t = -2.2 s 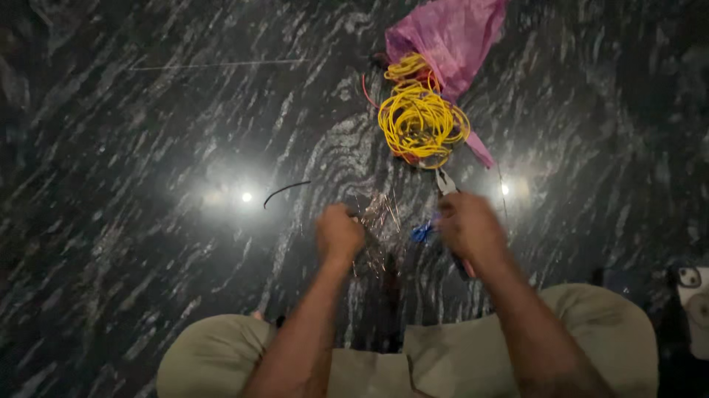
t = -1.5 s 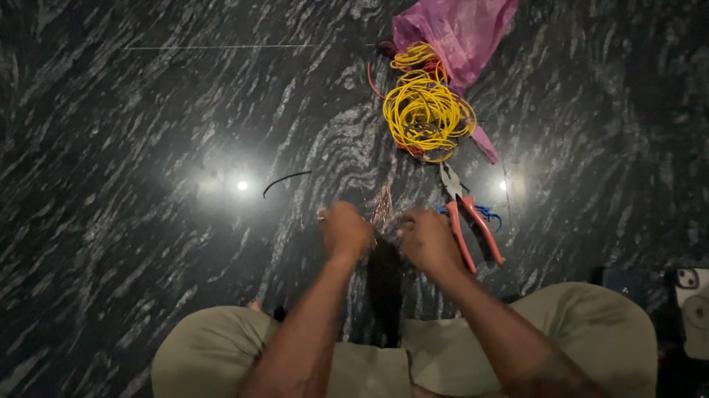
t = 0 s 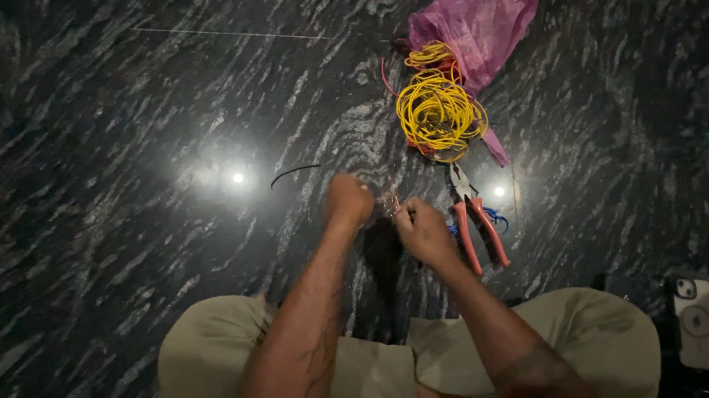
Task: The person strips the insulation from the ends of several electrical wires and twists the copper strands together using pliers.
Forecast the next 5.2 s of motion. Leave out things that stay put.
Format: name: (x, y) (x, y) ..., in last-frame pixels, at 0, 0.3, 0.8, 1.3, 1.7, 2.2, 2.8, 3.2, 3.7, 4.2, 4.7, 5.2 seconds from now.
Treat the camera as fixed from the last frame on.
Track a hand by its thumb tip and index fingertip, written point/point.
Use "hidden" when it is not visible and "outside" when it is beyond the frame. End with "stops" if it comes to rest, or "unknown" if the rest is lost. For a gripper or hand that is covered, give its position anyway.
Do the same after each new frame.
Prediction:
bundle of bare copper strands: (390, 203) (390, 206) (392, 204) (391, 204) (405, 206) (405, 199) (391, 212) (389, 206) (388, 207) (388, 201) (388, 203) (398, 198)
small blue wire bundle: (453, 230) (453, 230) (453, 230) (453, 230) hidden hidden hidden (433, 236) (447, 224) (459, 213) stops
left hand: (364, 189)/(360, 189) (364, 193)/(356, 194) (388, 209)/(384, 215) (384, 198)/(369, 198) (382, 202)/(383, 208) (404, 196)/(405, 201) (382, 195)/(384, 198) (378, 196)/(364, 193) (374, 200)/(364, 195) (382, 204)/(377, 204) (371, 194)/(363, 194) (395, 198)/(398, 209)
right hand: (400, 211)/(403, 213) (402, 214)/(405, 208) (403, 220)/(398, 216) (401, 221)/(404, 223) (411, 209)/(416, 221) (403, 210)/(404, 208) (405, 217)/(420, 223) (438, 213)/(435, 199) (442, 216)/(440, 202) (398, 225)/(389, 213) (395, 216)/(401, 213) (403, 208)/(407, 205)

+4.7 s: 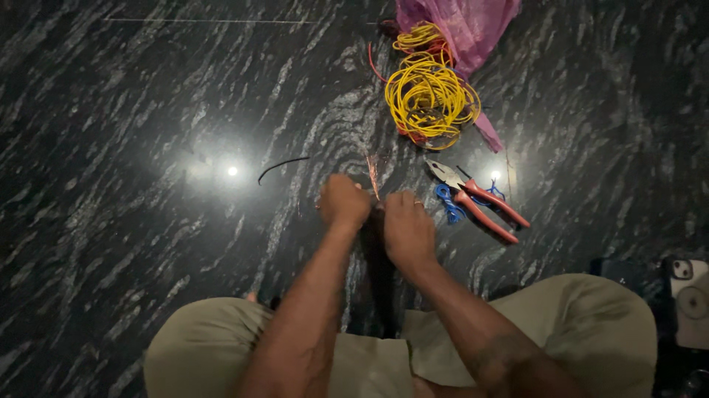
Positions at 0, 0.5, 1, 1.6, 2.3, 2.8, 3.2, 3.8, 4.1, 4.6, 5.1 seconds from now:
bundle of bare copper strands: (377, 196) (386, 190) (381, 196) (377, 193) (363, 196) (354, 190) stops
left hand: (359, 188)/(351, 188) (384, 191)/(387, 202) (378, 185)/(381, 195) (380, 184)/(377, 201) (369, 182)/(373, 194) (361, 181)/(366, 192) (357, 180)/(364, 185) (357, 181)/(365, 188) (358, 179)/(364, 187) (357, 176)/(364, 185) (362, 180)/(367, 191)
right hand: (384, 209)/(390, 206) (391, 200)/(395, 198) (406, 194)/(410, 187) (387, 203)/(389, 201) (399, 190)/(402, 182) (384, 208)/(389, 203) (391, 204)/(401, 202) (393, 210)/(397, 208) (393, 200)/(401, 199) (387, 206)/(395, 206) (385, 202)/(387, 192)

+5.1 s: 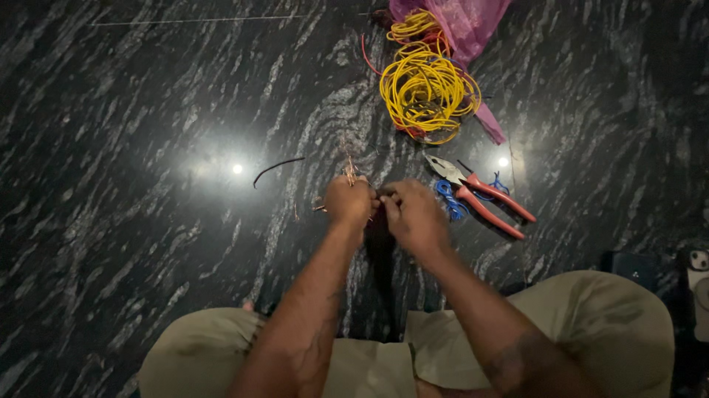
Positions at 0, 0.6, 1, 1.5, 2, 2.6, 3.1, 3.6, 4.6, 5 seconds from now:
bundle of bare copper strands: (353, 185) (354, 186) (356, 186) (356, 182) (361, 185) (354, 178) (376, 185) (350, 170) (357, 186) (361, 189)
left hand: (364, 178)/(370, 189) (360, 180)/(364, 184) (360, 180)/(366, 188) (363, 177)/(367, 182) (365, 177)/(369, 180) (357, 180)/(363, 186) (380, 170)/(385, 187) (356, 165)/(363, 170) (363, 175)/(371, 181) (370, 180)/(375, 188)
right hand: (388, 200)/(390, 190) (393, 211)/(395, 200) (393, 205)/(388, 199) (394, 200)/(401, 198) (406, 229)/(414, 217) (395, 216)/(405, 209) (387, 213)/(395, 212) (402, 234)/(408, 224) (402, 237)/(409, 234) (409, 218)/(419, 217)

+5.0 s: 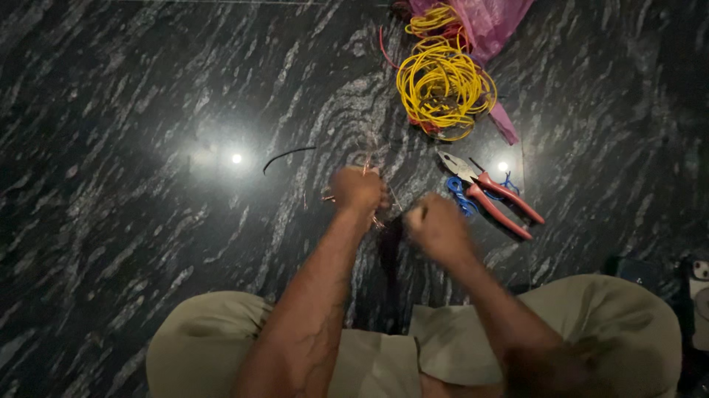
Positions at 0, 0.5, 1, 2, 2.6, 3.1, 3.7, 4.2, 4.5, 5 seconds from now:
left hand: (377, 170)/(382, 179) (373, 164)/(377, 174) (381, 172)/(383, 181) (378, 171)/(384, 181) (376, 171)/(377, 182) (377, 173)/(380, 184) (373, 173)/(369, 173) (379, 178)/(381, 187) (365, 167)/(365, 167) (369, 171)/(368, 178)
right hand: (414, 210)/(424, 209) (406, 227)/(410, 221) (420, 205)/(431, 207) (427, 211)/(432, 211) (413, 226)/(422, 217) (419, 218)/(423, 212) (414, 222)/(425, 215) (429, 211)/(433, 209) (414, 227)/(416, 221) (418, 221)/(430, 217)

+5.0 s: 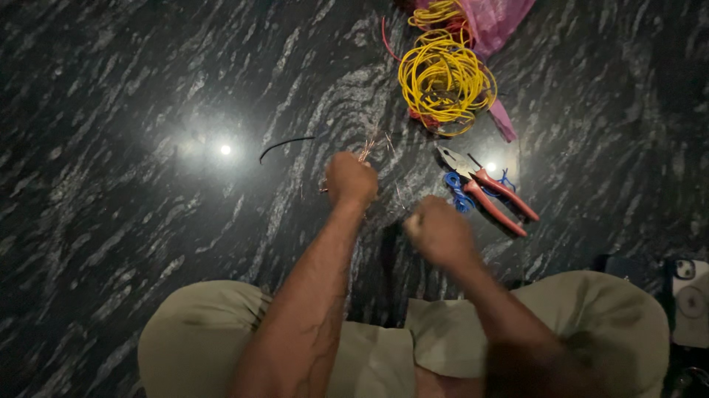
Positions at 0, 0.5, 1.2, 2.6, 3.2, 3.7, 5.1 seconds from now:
bundle of bare copper strands: (364, 161) (385, 180) (367, 172) (367, 161) (365, 147) stops
left hand: (366, 165)/(365, 172) (381, 164)/(393, 172) (365, 136)/(382, 158) (365, 134)/(374, 155) (363, 129)/(371, 149) (365, 132)/(370, 152) (367, 133)/(367, 154)
right hand: (414, 217)/(425, 213) (400, 220)/(408, 217) (420, 222)/(421, 214) (412, 179)/(416, 163) (398, 124)/(405, 138) (387, 130)/(397, 137) (392, 125)/(401, 137)

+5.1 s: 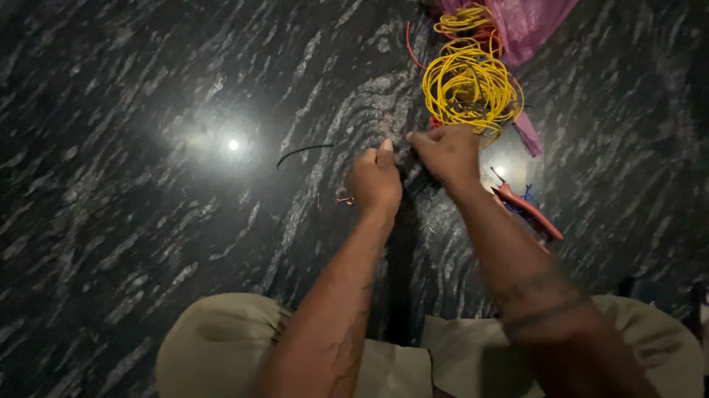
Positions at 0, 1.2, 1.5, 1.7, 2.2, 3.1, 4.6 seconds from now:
bundle of bare copper strands: (389, 155) (431, 147) (444, 148) (448, 153) (447, 180) (454, 168) (450, 173)
left hand: (388, 141)/(386, 163) (426, 145)/(443, 163) (438, 148)/(457, 163) (443, 154)/(457, 171) (450, 159)/(457, 178) (453, 166)/(454, 181) (447, 174)/(450, 179)
right hand: (414, 135)/(422, 147) (462, 124)/(459, 139) (461, 125)/(458, 141) (460, 128)/(455, 138) (471, 158)/(461, 151) (462, 163)/(453, 161) (469, 184)/(458, 153)

